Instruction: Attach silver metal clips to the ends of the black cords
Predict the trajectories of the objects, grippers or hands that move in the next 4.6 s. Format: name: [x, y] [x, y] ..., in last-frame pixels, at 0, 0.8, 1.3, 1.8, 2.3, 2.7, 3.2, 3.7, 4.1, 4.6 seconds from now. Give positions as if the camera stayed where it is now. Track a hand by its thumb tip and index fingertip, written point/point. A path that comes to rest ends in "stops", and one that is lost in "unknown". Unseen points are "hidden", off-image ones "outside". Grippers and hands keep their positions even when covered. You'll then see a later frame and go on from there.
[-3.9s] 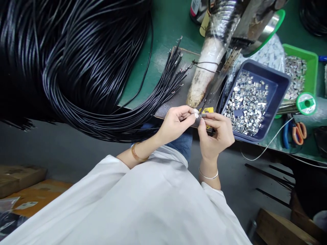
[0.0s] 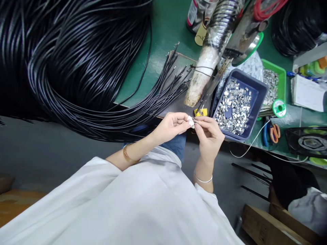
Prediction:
black cord: [181, 122] [182, 124] [181, 123] [180, 117] [182, 115] [182, 115] [182, 115] [181, 114] [179, 115] [179, 118]
silver metal clip: [195, 122] [196, 123] [194, 126] [195, 119] [196, 116] [196, 115] [196, 115] [195, 114] [194, 115] [195, 119]
left hand: [199, 126]/[190, 127] [197, 132]/[192, 131] [192, 127]/[189, 128] [195, 121]/[191, 123] [195, 118]/[195, 117] [194, 115]/[195, 115] [195, 117]/[194, 118] [195, 116]/[195, 117] [192, 116]/[193, 117] [191, 121]/[190, 124]
right hand: [196, 125]/[195, 122] [196, 128]/[197, 125] [207, 129]/[207, 125] [198, 126]/[199, 126] [197, 122]/[198, 122] [196, 121]/[197, 119] [196, 121]/[198, 119] [196, 120]/[197, 119] [193, 120]/[195, 120] [196, 123]/[198, 123]

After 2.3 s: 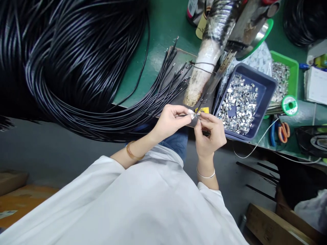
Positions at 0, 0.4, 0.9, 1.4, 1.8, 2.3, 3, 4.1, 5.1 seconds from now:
left hand: [195, 118]/[195, 117] [194, 115]/[195, 116] [195, 117]/[194, 118] [195, 116]/[195, 118] [192, 116]/[193, 117] [191, 122]/[190, 124] [191, 123]/[190, 125] [194, 119]/[194, 120] [194, 116]/[192, 119]
right hand: [197, 122]/[199, 123] [197, 121]/[197, 120] [196, 122]/[198, 120] [196, 121]/[197, 119] [194, 121]/[195, 121] [196, 124]/[198, 123] [204, 129]/[203, 122] [197, 123]/[200, 123] [199, 122]/[200, 122]

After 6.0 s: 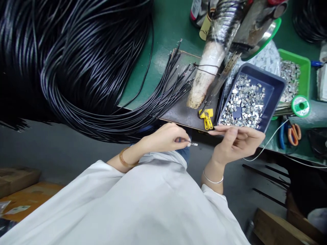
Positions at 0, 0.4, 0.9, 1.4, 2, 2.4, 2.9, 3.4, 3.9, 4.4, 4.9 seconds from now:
black cord: hidden [161, 93] [159, 97] [184, 124] [185, 126] [184, 124] [185, 125] [186, 126] [182, 119] [184, 116] [184, 115]
silver metal clip: hidden hidden hidden [205, 123] [200, 124] [199, 125] [198, 129] [199, 126] [198, 121] [200, 118] [199, 117]
left hand: [189, 142]/[190, 142] [163, 96]/[166, 86] [164, 109]/[163, 98] [199, 125]/[196, 124] [205, 128]/[196, 132] [201, 129]/[195, 127] [198, 133]/[195, 132] [197, 131]/[194, 132] [199, 121]/[196, 123] [199, 120]/[198, 120] [199, 119]/[198, 120]
right hand: [234, 128]/[237, 129] [250, 131]/[258, 127] [235, 109]/[236, 111] [211, 126]/[212, 128] [202, 128]/[201, 127] [205, 132]/[205, 130] [211, 127]/[212, 129] [201, 130]/[201, 128] [207, 128]/[208, 127] [201, 125]/[203, 126] [200, 124]/[201, 126]

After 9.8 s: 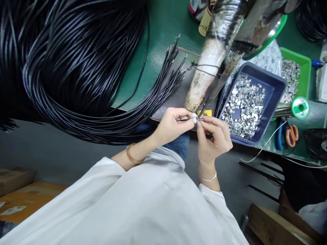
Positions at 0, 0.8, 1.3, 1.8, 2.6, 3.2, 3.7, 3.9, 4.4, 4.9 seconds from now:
black cord: [183, 120] [181, 129] [180, 126] [182, 120] [183, 128] hidden hidden hidden hidden hidden
black cord: hidden hidden hidden hidden hidden hidden [135, 87] [139, 87] [183, 127] [182, 130]
silver metal clip: [200, 118] [197, 127] [198, 123] [199, 120] [199, 131] hidden hidden hidden hidden hidden
left hand: [197, 123]/[198, 122] [194, 129]/[194, 131] [194, 127]/[197, 126] [198, 122]/[195, 123] [195, 132]/[194, 134] [165, 104]/[167, 95] [142, 108]/[137, 103] [148, 109]/[140, 102] [202, 130]/[196, 131] [197, 134]/[197, 134]
right hand: [199, 124]/[200, 122] [196, 130]/[197, 128] [218, 134]/[226, 131] [200, 126]/[201, 128] [219, 135]/[218, 135] [248, 118]/[250, 120] [245, 116]/[247, 118] [242, 122]/[247, 126] [208, 131]/[207, 130] [200, 132]/[200, 131]

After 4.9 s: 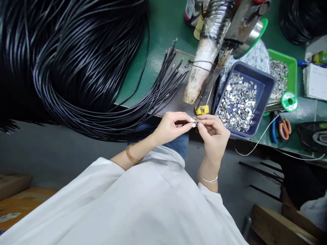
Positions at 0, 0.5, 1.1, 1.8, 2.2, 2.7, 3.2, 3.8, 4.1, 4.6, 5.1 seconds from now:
black cord: [181, 122] [179, 118] [179, 114] [181, 112] [181, 112] [181, 113] [180, 113] [179, 113] [179, 115] [180, 121] [176, 117]
silver metal clip: [197, 122] [194, 119] [195, 114] [196, 112] [196, 112] [196, 112] [195, 112] [194, 110] [194, 112] [196, 118] [195, 115]
left hand: [196, 125]/[195, 126] [196, 120]/[193, 122] [195, 116]/[195, 117] [194, 115]/[195, 114] [193, 115]/[195, 115] [194, 115]/[196, 116] [195, 116]/[194, 116] [193, 113]/[194, 115] [192, 114]/[192, 117] [191, 120]/[191, 123] [192, 120]/[191, 119]
right hand: [199, 123]/[198, 123] [206, 124]/[204, 120] [197, 122]/[198, 123] [197, 120]/[198, 119] [197, 119]/[199, 118] [197, 118]/[198, 116] [196, 119]/[197, 117] [196, 117]/[197, 114] [196, 118]/[196, 117] [201, 121]/[199, 117] [228, 124]/[234, 122]

